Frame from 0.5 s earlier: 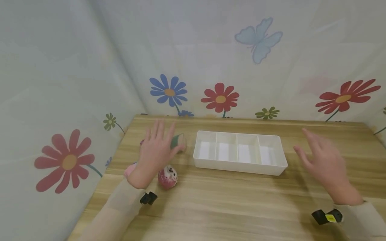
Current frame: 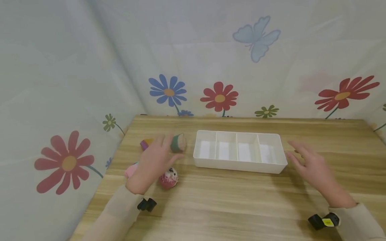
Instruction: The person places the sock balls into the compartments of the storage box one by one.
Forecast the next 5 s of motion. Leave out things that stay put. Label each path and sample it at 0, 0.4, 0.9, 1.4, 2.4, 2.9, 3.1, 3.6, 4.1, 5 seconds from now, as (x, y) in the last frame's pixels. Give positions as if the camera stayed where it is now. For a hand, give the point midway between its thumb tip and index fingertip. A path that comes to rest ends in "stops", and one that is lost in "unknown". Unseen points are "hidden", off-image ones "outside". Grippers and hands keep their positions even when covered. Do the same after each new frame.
red and white patterned sock ball: (169, 177) (169, 177) (170, 176) (169, 176) (174, 162) (177, 153) (178, 150) (185, 145) (194, 142) (206, 142)
left hand: (175, 145) (173, 159) (171, 170) (170, 175) (175, 160) (177, 152) (178, 148) (185, 143) (194, 141) (206, 142)
right hand: (281, 148) (278, 152) stops

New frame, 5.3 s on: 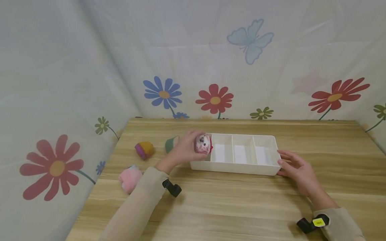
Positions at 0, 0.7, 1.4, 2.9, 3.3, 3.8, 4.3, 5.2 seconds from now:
left hand: (203, 144) (202, 145) (192, 143) (169, 151) (161, 154) (153, 160) (142, 165) (134, 172)

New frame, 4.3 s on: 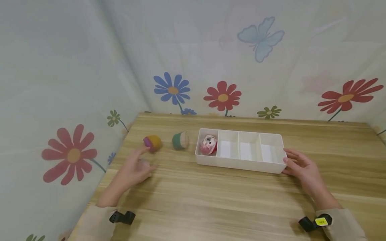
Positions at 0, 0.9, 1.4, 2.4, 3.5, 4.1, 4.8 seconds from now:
light pink sock ball: (142, 167) (140, 170) (140, 170) (145, 168) (159, 162) (165, 158) (176, 155)
left hand: (150, 157) (142, 164) (142, 166) (144, 164) (157, 157) (162, 154) (172, 150)

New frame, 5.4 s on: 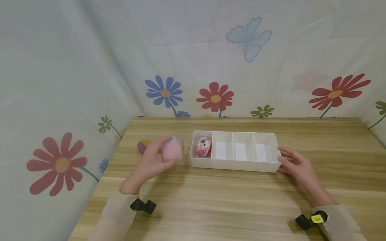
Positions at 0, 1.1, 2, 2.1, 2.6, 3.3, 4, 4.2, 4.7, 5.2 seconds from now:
light pink sock ball: (171, 150) (190, 145) (206, 141) (209, 141) (218, 143) (223, 143) (224, 145) (223, 146) stops
left hand: (171, 149) (191, 143) (206, 140) (208, 140) (217, 142) (222, 141) (224, 143) (223, 144) (218, 141) (210, 139)

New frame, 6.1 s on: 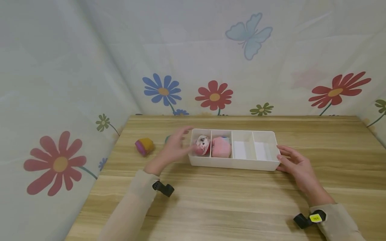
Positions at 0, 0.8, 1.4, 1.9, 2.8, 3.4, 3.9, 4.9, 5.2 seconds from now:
green and beige sock ball: (168, 141) (168, 141) (173, 140) (173, 140) (174, 140) (174, 140) (173, 138) (175, 135) (177, 134)
left hand: (192, 137) (176, 135) (173, 137) (173, 138) (173, 140) (173, 140) (172, 138) (176, 135) (178, 134)

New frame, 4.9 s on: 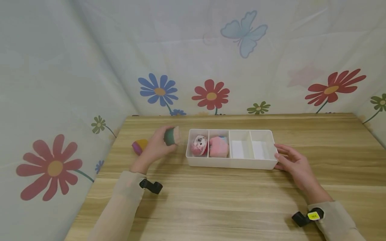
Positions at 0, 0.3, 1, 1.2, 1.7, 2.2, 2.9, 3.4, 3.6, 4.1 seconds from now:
green and beige sock ball: (172, 136) (174, 135) (184, 134) (188, 133) (195, 134) (202, 135) (215, 136) (222, 137) (225, 138) (231, 139)
left hand: (173, 135) (175, 135) (184, 133) (187, 133) (194, 134) (201, 134) (214, 137) (221, 137) (223, 137) (229, 138)

